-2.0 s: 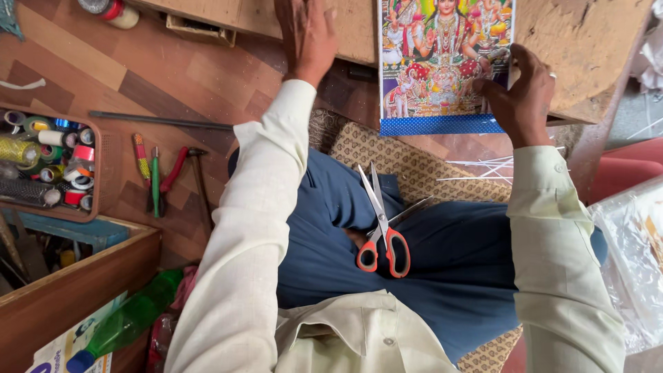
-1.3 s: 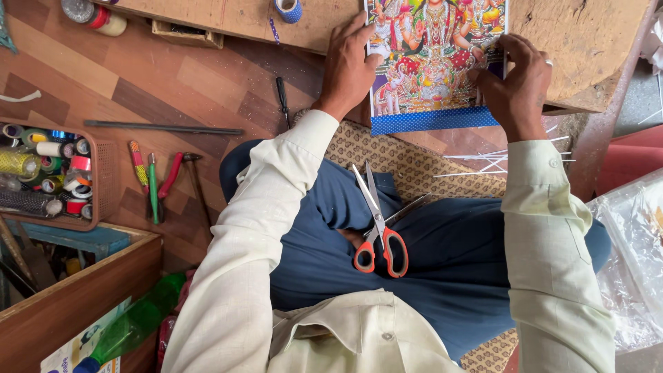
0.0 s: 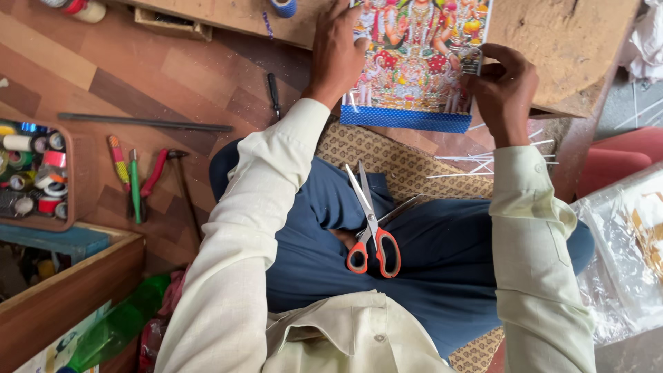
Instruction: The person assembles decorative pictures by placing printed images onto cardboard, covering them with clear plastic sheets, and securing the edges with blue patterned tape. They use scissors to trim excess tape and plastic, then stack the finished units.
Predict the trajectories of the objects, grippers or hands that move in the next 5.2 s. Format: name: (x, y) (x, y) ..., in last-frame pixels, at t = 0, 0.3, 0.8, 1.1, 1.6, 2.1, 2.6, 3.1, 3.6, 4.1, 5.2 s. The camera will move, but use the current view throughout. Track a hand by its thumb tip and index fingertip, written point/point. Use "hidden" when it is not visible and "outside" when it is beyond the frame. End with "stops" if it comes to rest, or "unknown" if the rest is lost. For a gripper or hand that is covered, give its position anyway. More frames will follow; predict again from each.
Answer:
deity picture with blue taped edge: (416, 52) (416, 50) (413, 69) (407, 72) (410, 70) (408, 69) (407, 66) (409, 70) (408, 65) (442, 56) (489, 127)
left hand: (365, 38)/(360, 3) (366, 38)/(360, 3) (371, 43)/(360, 30) (374, 47)/(364, 34) (383, 116)/(385, 39) (379, 112)/(377, 52) (375, 110)/(378, 53) (339, 93)/(371, 60) (350, 56)/(347, 57) (428, 77)/(433, 65) (419, 148)/(447, 152)
right hand: (466, 80)/(479, 50) (466, 78)/(478, 51) (455, 88)/(469, 56) (415, 118)/(432, 83) (413, 119)/(428, 78) (408, 118)/(429, 72) (408, 116)/(427, 74) (461, 113)/(435, 82) (550, 109)/(558, 105) (543, 137)/(519, 123) (519, 191)/(496, 134)

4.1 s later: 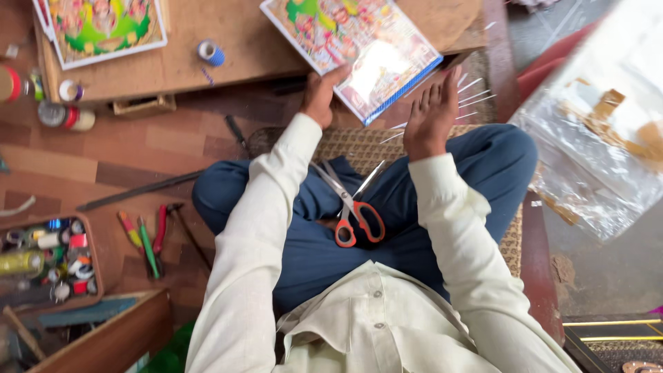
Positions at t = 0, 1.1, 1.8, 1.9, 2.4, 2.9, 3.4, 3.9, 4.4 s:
deity picture with blue taped edge: (352, 47) (451, 98) (488, 90) (513, 67) (355, 70) (346, 92) (303, 72) (313, 77) (312, 78)
left hand: (347, 65)/(350, 57) (350, 114)/(375, 109) (344, 111)/(368, 113) (314, 118)/(352, 101) (359, 107)/(361, 99) (280, 101)/(281, 81) (309, 83)/(320, 72) (295, 117)/(289, 110) (324, 117)/(299, 99)
right hand: (460, 73)/(446, 74) (442, 113)/(406, 79) (442, 70)/outside (302, 189)/(352, 79) (418, 101)/(407, 84) (469, 50)/(458, 54) (376, 76)/(361, 92) (375, 80)/(376, 88) (368, 89)/(371, 96)

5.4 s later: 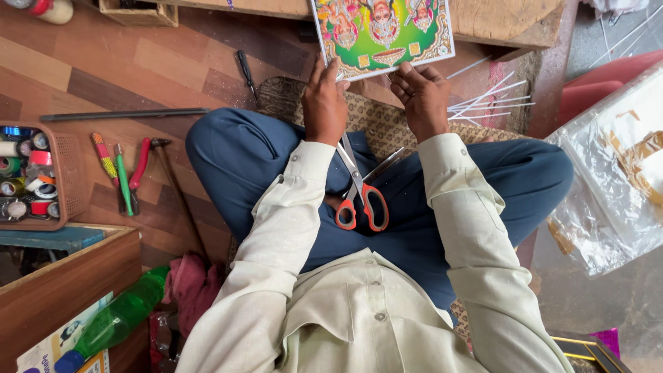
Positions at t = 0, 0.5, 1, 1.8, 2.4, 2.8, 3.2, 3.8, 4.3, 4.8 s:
deity picture with blue taped edge: (383, 29) (376, 10) (377, 16) (377, 16) (377, 16) (377, 16) (382, 18) (383, 27) (380, 34) (380, 32)
blue dotted tape roll: outside outside outside (379, 97) (364, 103) (316, 95) (314, 91) (315, 88) (317, 88) hidden
left hand: (342, 82)/(336, 58) (275, 2)/outside outside (370, 106)/(374, 95) (376, 110)/(360, 106) (339, 97)/(312, 106) (333, 92)/(324, 89) (334, 89)/(326, 86) (336, 86)/(327, 85) (335, 86)/(332, 87)
right hand: (406, 61)/(406, 68) (407, 61)/(408, 64) (409, 71)/(404, 66) (395, 100)/(396, 91) (411, 83)/(413, 89) (459, 66)/(459, 74) (458, 63)/(459, 73) (458, 60)/(459, 70) (458, 58)/(461, 71) (457, 61)/(472, 53)

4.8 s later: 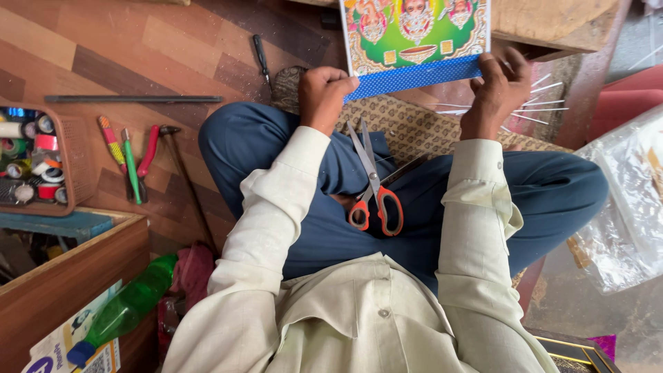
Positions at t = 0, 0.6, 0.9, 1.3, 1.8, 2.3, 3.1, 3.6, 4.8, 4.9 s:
deity picture with blue taped edge: (416, 36) (406, 32) (404, 31) (405, 17) outside (436, 24) stops
orange-handled scissors: (374, 182) (374, 182) (374, 182) (374, 182) (374, 182) (377, 187) (381, 184) (386, 194) (371, 145) (370, 145)
left hand: (355, 80)/(351, 81) (360, 74)/(357, 76) (360, 75)/(357, 76) (359, 74)/(357, 74) (345, 76)/(340, 70) (351, 72)/(346, 73) (350, 72)/(350, 47) (354, 66)/(364, 43) stops
right hand: (489, 59)/(506, 51) (410, 88)/(399, 61) (406, 99)/(406, 61) (465, 53)/(476, 35) (491, 55)/(469, 29) (379, 193)/(383, 181) (356, 215)/(379, 190) (389, 200)/(373, 198) (366, 160)/(361, 145) (365, 163)/(361, 146)

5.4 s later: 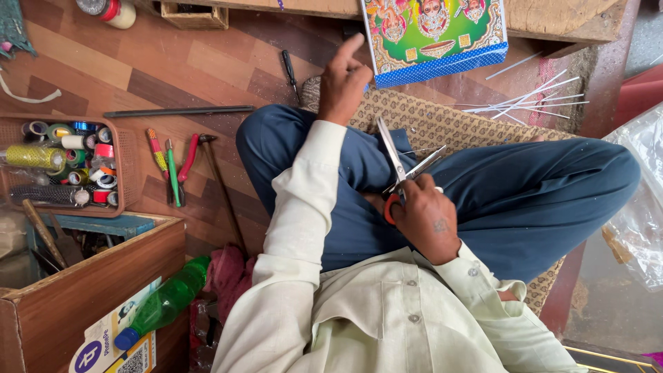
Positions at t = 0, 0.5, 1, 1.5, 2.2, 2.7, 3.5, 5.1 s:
deity picture with blue taped edge: (435, 33) (431, 7) outside (493, 58) (516, 68) (513, 71) (518, 55) (500, 35)
blue dotted tape roll: (366, 87) (350, 59) (329, 24) outside stops
right hand: (396, 204)/(403, 187) (437, 60)/(425, 55) (453, 49)/(462, 33) (548, 25)/(547, 4) (574, 47)/(576, 44) (584, 37)/(579, 43) (597, 15)/outside (432, 169)/(421, 161)

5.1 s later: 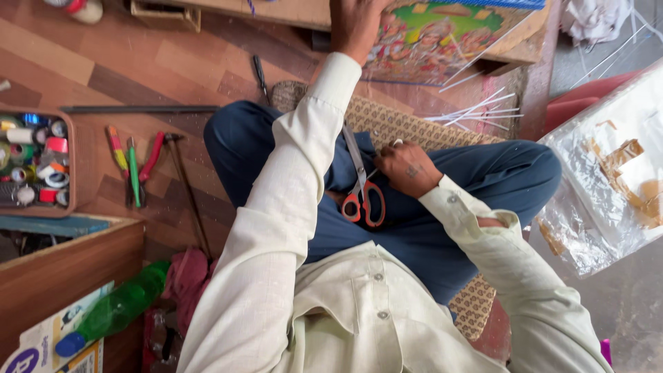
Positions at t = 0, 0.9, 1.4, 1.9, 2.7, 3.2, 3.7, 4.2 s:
metal utility knife: (381, 164) (512, 77) (503, 67) (502, 60) (466, 78) (459, 80) (473, 65) (379, 166)
left hand: outside outside/(393, 10) outside/(390, 12) outside/(393, 10) outside/(395, 16) outside/(398, 16) (402, 4)/(395, 22) (400, 5)/(394, 24)
right hand: (392, 170)/(382, 163) (490, 46)/(502, 37) (481, 38)/(495, 20) (480, 31)/(489, 14) (467, 46)/(473, 32) (461, 46)/(467, 36) (478, 28)/(488, 18) (391, 155)/(388, 151)

